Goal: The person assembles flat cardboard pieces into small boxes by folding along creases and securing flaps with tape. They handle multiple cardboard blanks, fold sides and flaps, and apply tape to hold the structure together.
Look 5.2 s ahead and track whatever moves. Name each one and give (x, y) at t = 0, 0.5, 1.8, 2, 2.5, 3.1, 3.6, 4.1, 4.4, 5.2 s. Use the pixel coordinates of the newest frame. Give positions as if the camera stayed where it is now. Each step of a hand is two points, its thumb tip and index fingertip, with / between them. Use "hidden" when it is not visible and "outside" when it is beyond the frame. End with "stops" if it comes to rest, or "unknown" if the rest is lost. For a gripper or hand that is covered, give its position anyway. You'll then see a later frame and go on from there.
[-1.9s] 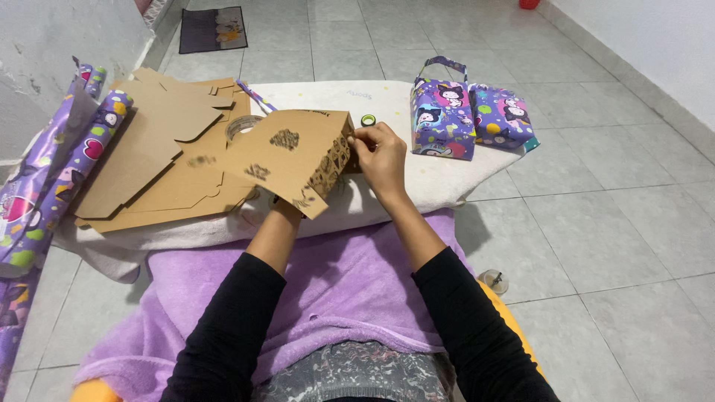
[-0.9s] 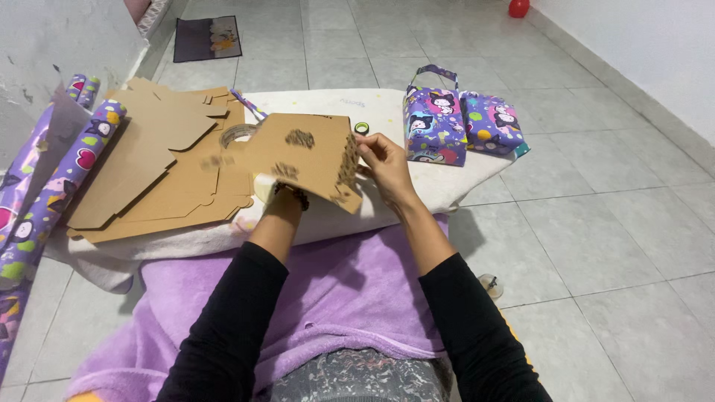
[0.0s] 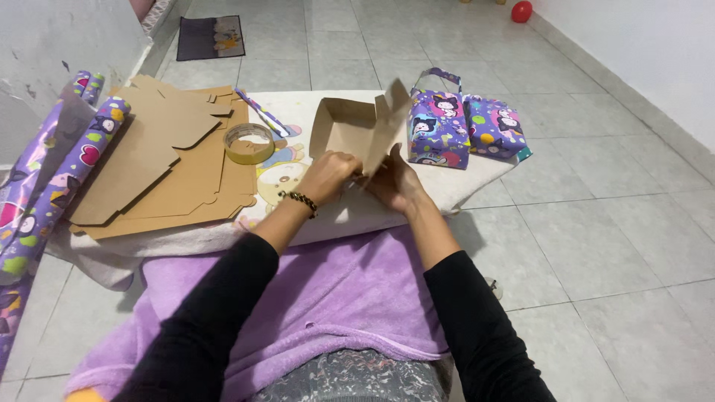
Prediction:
printed cardboard clamshell box: (357, 132) (346, 167) (329, 178) (321, 176) (316, 175) (315, 173) (314, 175) (320, 173) (319, 175) (338, 129)
left hand: (345, 176)/(353, 171) (311, 168)/(313, 162) (353, 181)/(348, 184) (352, 176)/(350, 172) (350, 172)/(348, 174) (351, 174)/(349, 175) (349, 172)/(343, 163) (347, 166)/(345, 166) (346, 164)/(343, 167) (343, 178)/(351, 178)
right hand: (399, 144)/(367, 150) (380, 141)/(374, 143) (382, 153)/(383, 159) (368, 162)/(368, 160) (364, 167)/(362, 162) (360, 170)/(362, 167) (357, 172)/(358, 169) (358, 173)/(358, 167) (356, 175)/(356, 165) (396, 147)/(368, 154)

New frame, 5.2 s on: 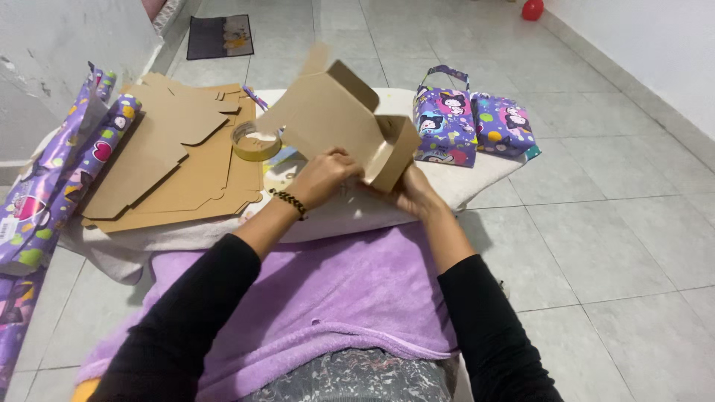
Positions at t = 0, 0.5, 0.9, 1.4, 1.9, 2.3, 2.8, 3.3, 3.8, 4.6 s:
printed cardboard clamshell box: (344, 125) (361, 146) (344, 154) (355, 167) (347, 187) (359, 169) (340, 191) (332, 196) (330, 196) (321, 183)
left hand: (349, 175)/(357, 175) (333, 167)/(345, 175) (335, 104)/(338, 93) (343, 90)/(323, 120) (331, 137)/(325, 130) (324, 129)/(315, 99) (318, 128)/(326, 128) (298, 97)/(326, 114) (332, 135)/(330, 130) (314, 111)/(311, 110)
right hand: (403, 143)/(374, 150) (382, 131)/(381, 117) (374, 139)/(379, 96) (383, 137)/(386, 108) (364, 161)/(363, 112) (385, 112)/(380, 127) (366, 134)/(358, 148) (341, 153)/(342, 152) (350, 140)/(351, 150) (360, 128)/(360, 130)

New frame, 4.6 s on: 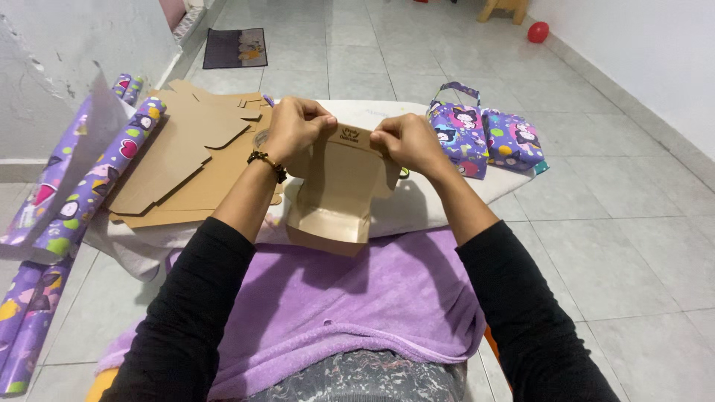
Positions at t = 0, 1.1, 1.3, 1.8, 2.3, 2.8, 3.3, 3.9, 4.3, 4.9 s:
printed cardboard clamshell box: (337, 188) (323, 139) (329, 136) (338, 147) (328, 136) (329, 141) (331, 145) (333, 148) (334, 151) (337, 144)
left hand: (333, 118)/(330, 118) (356, 123)/(356, 122) (357, 133)/(359, 127) (352, 132)/(346, 125) (354, 127)/(343, 131) (358, 131)/(347, 136) (356, 136)/(357, 134) (355, 140)/(357, 135) (353, 142)/(361, 137) (364, 137)/(367, 137)
right hand: (376, 136)/(376, 137) (371, 139)/(369, 121) (363, 137)/(361, 117) (374, 136)/(372, 128) (377, 136)/(373, 124) (374, 137)/(369, 128) (371, 129)/(371, 127) (369, 139)/(366, 131) (369, 143)/(370, 137) (374, 140)/(373, 140)

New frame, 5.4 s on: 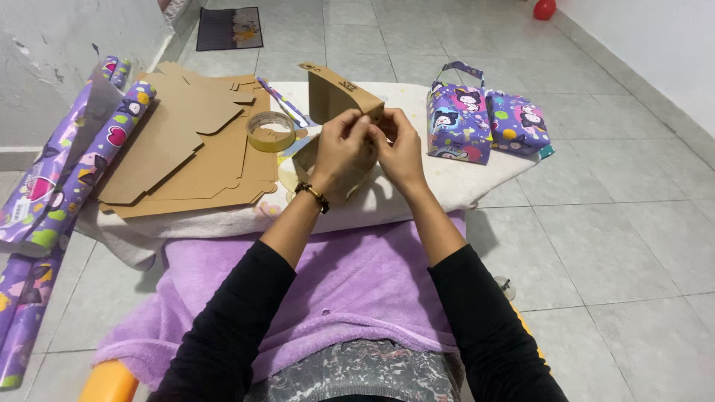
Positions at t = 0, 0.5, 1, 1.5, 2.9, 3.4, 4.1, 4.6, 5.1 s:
printed cardboard clamshell box: (337, 125) (348, 124) (397, 91) (373, 97) (318, 104) (311, 106) (306, 99) (302, 86) (356, 177)
left hand: (369, 120)/(373, 124) (376, 111)/(379, 117) (367, 149)/(358, 141) (391, 158)/(387, 153) (364, 141)/(365, 143) (359, 138)/(360, 141) (365, 130)/(370, 125) (367, 120)/(369, 121) (361, 116)/(365, 102)
right hand: (369, 125)/(374, 115) (374, 140)/(369, 132) (429, 108)/(407, 104) (398, 135)/(387, 137) (376, 139)/(380, 137) (374, 141)/(374, 135) (377, 131)/(375, 125) (364, 131)/(377, 118) (375, 113)/(388, 89)

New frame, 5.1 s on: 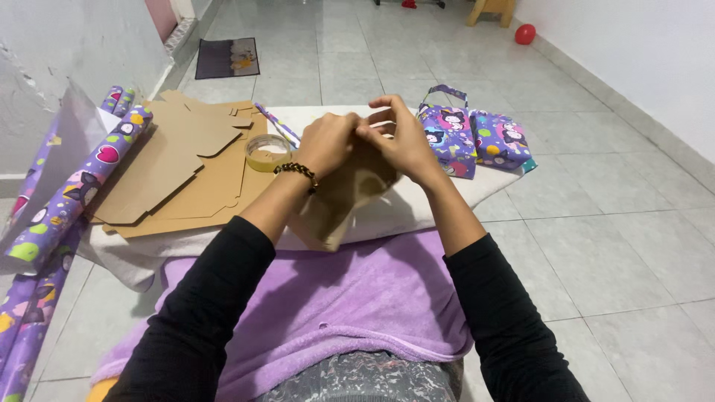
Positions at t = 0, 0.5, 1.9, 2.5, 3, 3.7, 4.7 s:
printed cardboard clamshell box: (346, 190) (353, 183) (296, 143) (283, 163) (301, 131) (256, 148) (256, 148)
glossy tan cardboard blank: (219, 182) (219, 182) (219, 182) (219, 182) (219, 182) (219, 182) (281, 130)
pale brown cardboard blank: (165, 152) (165, 152) (165, 152) (165, 152) (165, 152) (166, 145) (184, 142)
left hand: (349, 133)/(353, 119) (334, 117)/(332, 124) (298, 144)/(302, 128) (290, 143)/(309, 121) (279, 143)/(276, 131) (182, 184)/(168, 174) (227, 174)/(218, 150)
right hand: (362, 130)/(373, 107) (375, 133)/(369, 114) (371, 138)/(397, 121) (341, 145)/(343, 151) (374, 113)/(364, 107) (238, 179)/(246, 188) (358, 95)/(347, 101)

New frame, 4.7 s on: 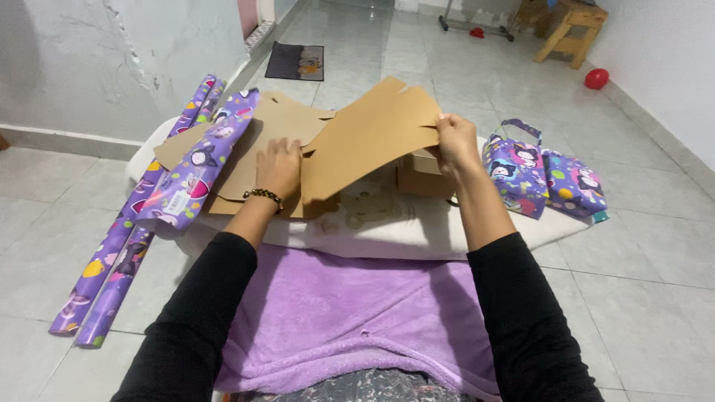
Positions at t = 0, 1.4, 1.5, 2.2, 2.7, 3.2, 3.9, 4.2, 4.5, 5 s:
glossy tan cardboard blank: (366, 136) (328, 111) (326, 127) (312, 149) (311, 145) (316, 150) (321, 165) (327, 162) (322, 155) (326, 162)
pale brown cardboard blank: (274, 134) hidden hidden (237, 180) stops
left hand: (301, 168)/(297, 146) (264, 140)/(287, 139) (257, 135)/(275, 138) (277, 183)/(275, 172) (284, 196)/(268, 181) (282, 190)/(279, 191) (277, 203)/(279, 192) (284, 200)/(277, 180) (311, 196)/(290, 173) (299, 184)/(289, 182)
right hand: (441, 114)/(428, 118) (420, 127)/(407, 130) (397, 137)/(395, 134) (375, 175)/(395, 163) (355, 181)/(356, 177) (374, 185)/(369, 176) (395, 186)/(390, 188) (394, 195)/(400, 170) (373, 193)/(370, 177) (372, 179)/(380, 172)

